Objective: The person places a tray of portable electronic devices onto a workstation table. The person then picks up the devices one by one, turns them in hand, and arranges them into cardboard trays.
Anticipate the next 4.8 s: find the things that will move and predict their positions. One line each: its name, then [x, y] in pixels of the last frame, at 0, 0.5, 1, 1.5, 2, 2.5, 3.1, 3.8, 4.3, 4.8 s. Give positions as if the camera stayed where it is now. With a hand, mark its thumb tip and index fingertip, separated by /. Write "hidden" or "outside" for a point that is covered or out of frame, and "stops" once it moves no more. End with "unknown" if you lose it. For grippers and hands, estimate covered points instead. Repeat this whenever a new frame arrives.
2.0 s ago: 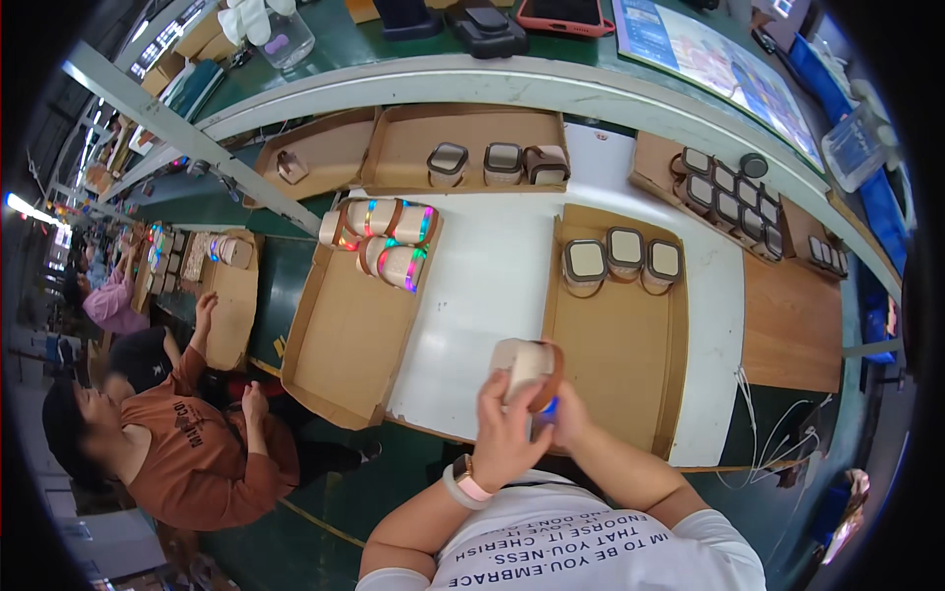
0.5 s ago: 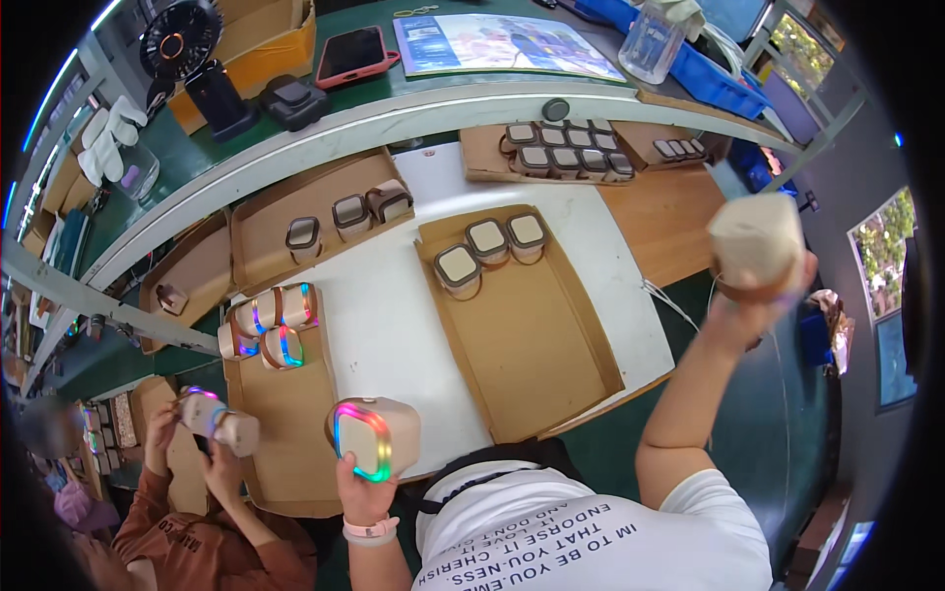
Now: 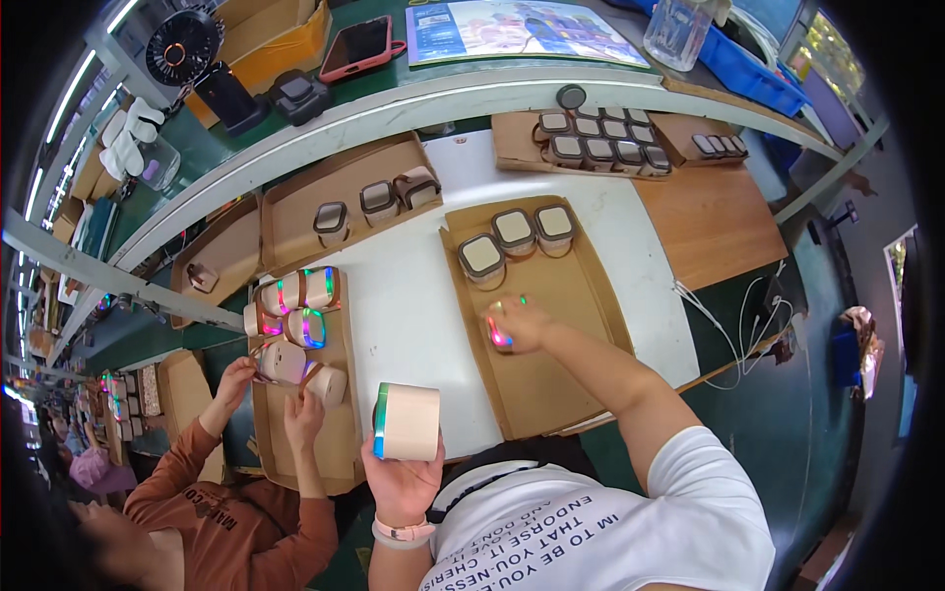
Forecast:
beige portable speaker with strap: [506, 325] [502, 300] stops
beige portable speaker with strap: [408, 421] [423, 406] [506, 405] [553, 393] [564, 405] [552, 386] [809, 260] [565, 298] [527, 294] [533, 284]
beige portable speaker with strap: [325, 386] [325, 386] [325, 386] [325, 386] [325, 386] [325, 386] [325, 386] [325, 386] [325, 386] [272, 383]
left hand: [372, 432]/[405, 408] [383, 413]/[411, 393] [459, 389]/[499, 377] [515, 438]/[531, 391] outside outside [392, 483]/[371, 462] [422, 515]/[400, 501] [395, 503]/[373, 487] [336, 370]/[309, 356]
right hand: [510, 347]/[485, 319] [467, 400]/[461, 367] [488, 350]/[468, 356] [552, 382]/[532, 337] [581, 412]/[554, 358] [555, 410]/[569, 370] [826, 272]/[831, 226] [577, 313]/[555, 279] [541, 299]/[513, 268] [582, 330]/[582, 294]

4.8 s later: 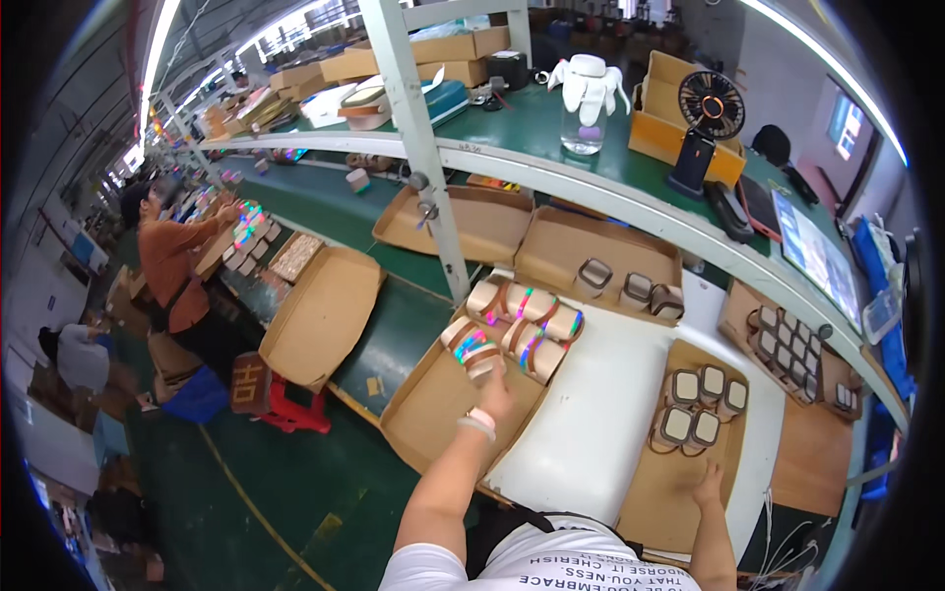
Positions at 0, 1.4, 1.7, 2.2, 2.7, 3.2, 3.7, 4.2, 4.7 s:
beige portable speaker with strap: [481, 362] [494, 402] [592, 426] [668, 461] hidden [788, 540] [756, 479] [710, 495] [727, 432]
beige portable speaker with strap: [464, 338] [464, 338] [464, 338] [464, 338] [464, 338] [450, 342] [543, 426] [591, 424] [680, 470]
left hand: [511, 388]/[494, 360] [492, 412]/[471, 391] [570, 431]/[565, 412] [643, 505]/[657, 458] [506, 438]/[472, 413] [437, 352]/[416, 321] [520, 425]/[513, 414] [571, 428]/[552, 408] [640, 476]/[636, 460]
right hand: [692, 484]/[710, 457] [671, 508]/[676, 495] [636, 472]/[646, 443] [658, 470]/[664, 432] unknown

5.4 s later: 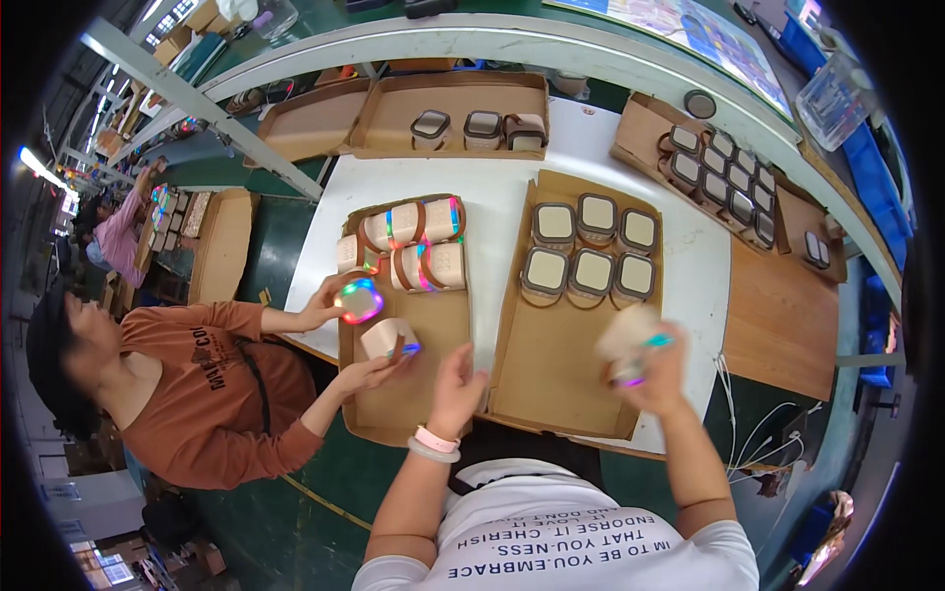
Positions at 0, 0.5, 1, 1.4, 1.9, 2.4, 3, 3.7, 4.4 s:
beige portable speaker with strap: [635, 347] [786, 418] [814, 495] [590, 375] [629, 332] stops
beige portable speaker with strap: [390, 341] [390, 341] [403, 329] [355, 401] [358, 413] [513, 410] [696, 449] [628, 299] [578, 316]
beige portable speaker with strap: [357, 300] [357, 300] [357, 300] [357, 300] [357, 300] [357, 300] [378, 325] [308, 396] [317, 419]
left hand: [486, 373]/[473, 345] [425, 392]/[410, 364] [436, 330]/[401, 305] [374, 387]/[406, 367] [432, 413]/[398, 366] [453, 387]/[444, 333] [375, 327]/[385, 318] [311, 400]/[340, 371] [340, 425]/[341, 383]
right hand: [626, 373]/[639, 338] [753, 459]/[800, 431] [786, 500]/[836, 530] [579, 391]/[587, 353] [494, 392]/[509, 327] [531, 427]/[548, 388] [727, 481]/[783, 466] [636, 369]/[678, 306] [553, 332]/[547, 293]

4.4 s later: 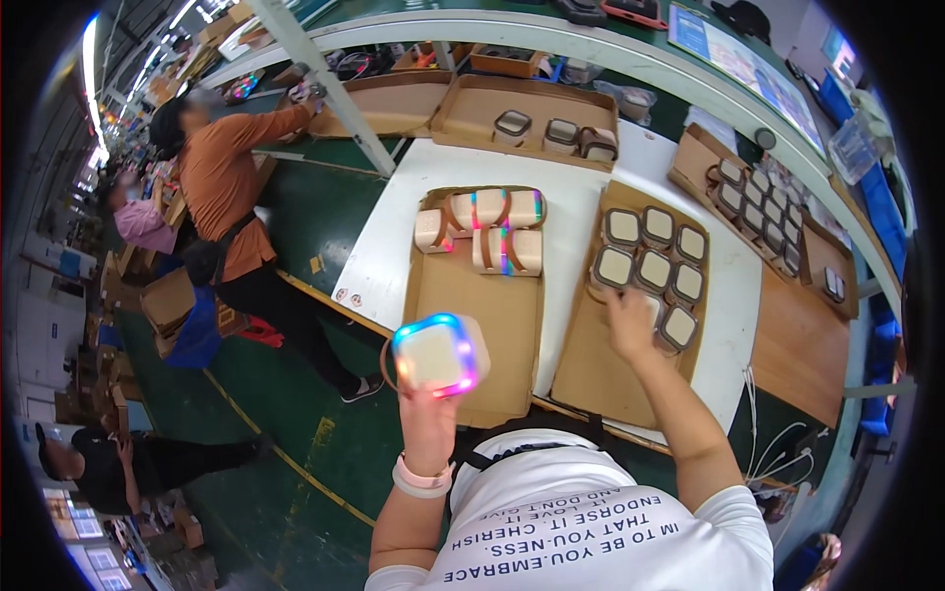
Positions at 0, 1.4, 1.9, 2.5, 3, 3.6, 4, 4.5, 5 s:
beige portable speaker with strap: [439, 356] [642, 374] [836, 490] [847, 415] [644, 405] [615, 314] stops
beige portable speaker with strap: [492, 251] [492, 251] [492, 251] [549, 235] [529, 272] [535, 328] [609, 336] [826, 422] [826, 543]
beige portable speaker with strap: [434, 230] [434, 230] [434, 230] [434, 230] [434, 230] [434, 230] [434, 230] [513, 193] [507, 207]
shallow cardboard tray: [472, 303] [471, 291] [509, 283] [526, 275] stops
left hand: [434, 379]/[435, 337] [518, 347]/[533, 322] [560, 322]/[566, 285] [574, 269]/[544, 231] [530, 283]/[518, 280] [507, 335]/[527, 321] [602, 383]/[603, 332] [533, 232]/[516, 188] [484, 205]/[500, 204]
right hand: [614, 326]/[614, 289] [650, 392]/[667, 357] [820, 486]/[856, 502] [843, 434]/[867, 426] [650, 425]/[644, 388] [587, 334]/[583, 284] [616, 347]/[612, 320] [801, 445]/[829, 466] [803, 590]/[842, 524]

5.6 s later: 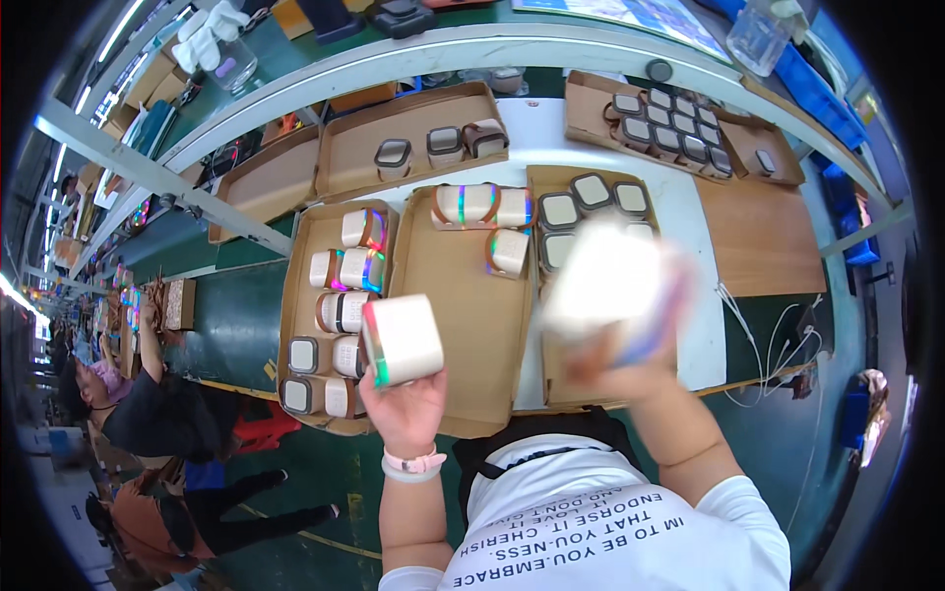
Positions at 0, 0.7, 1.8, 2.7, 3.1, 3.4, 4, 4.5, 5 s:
beige portable speaker with strap: [613, 293] [652, 329] stops
beige portable speaker with strap: [403, 340] [472, 395] hidden [844, 417] [650, 331] [595, 351] [612, 336] stops
beige portable speaker with strap: [506, 251] [506, 251] [502, 269] [492, 312] [527, 337] [513, 358] [569, 377] [569, 415] [559, 403]
left hand: [366, 369]/[390, 334] [449, 413]/[453, 388] [476, 268]/[479, 261] [474, 305]/[472, 312] [479, 353]/[512, 331] [472, 378]/[501, 355] [580, 409]/[558, 369] [561, 414]/[523, 377] [545, 400]/[514, 364]
right hand: [576, 345]/[624, 273] [622, 356]/[616, 317] unknown

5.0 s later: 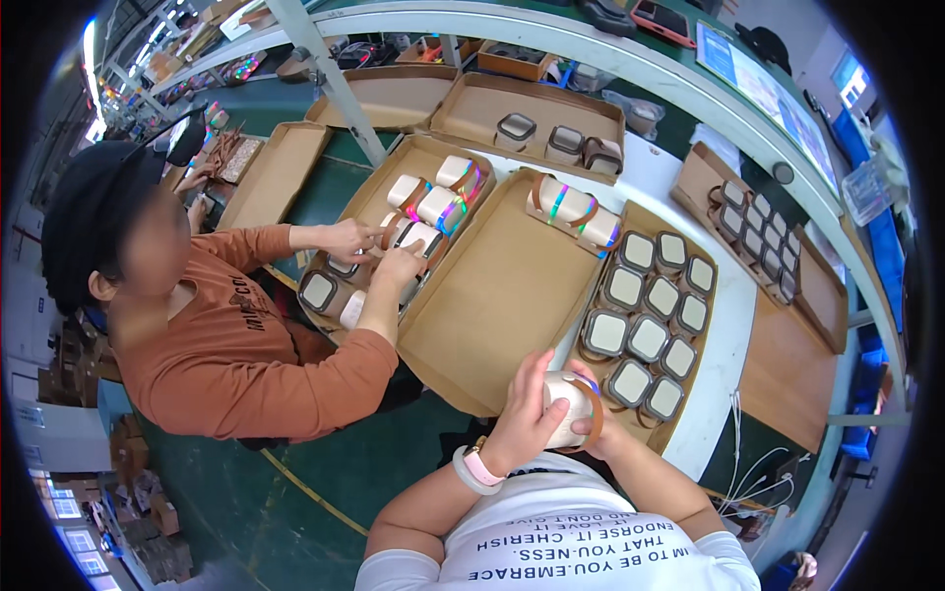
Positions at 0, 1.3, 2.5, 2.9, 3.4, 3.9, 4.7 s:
beige portable speaker with strap: [570, 409] hidden [580, 394] [584, 379] [590, 371] stops
beige portable speaker with strap: [548, 195] [535, 189] [481, 342] [502, 338] [546, 327] [616, 365] [589, 379]
left hand: [560, 400]/[549, 354] [536, 199]/[514, 186] [438, 333]/[481, 320] [466, 337]/[494, 321] [498, 326]/[533, 315] [553, 351]/[591, 347] [557, 414]/[519, 337]

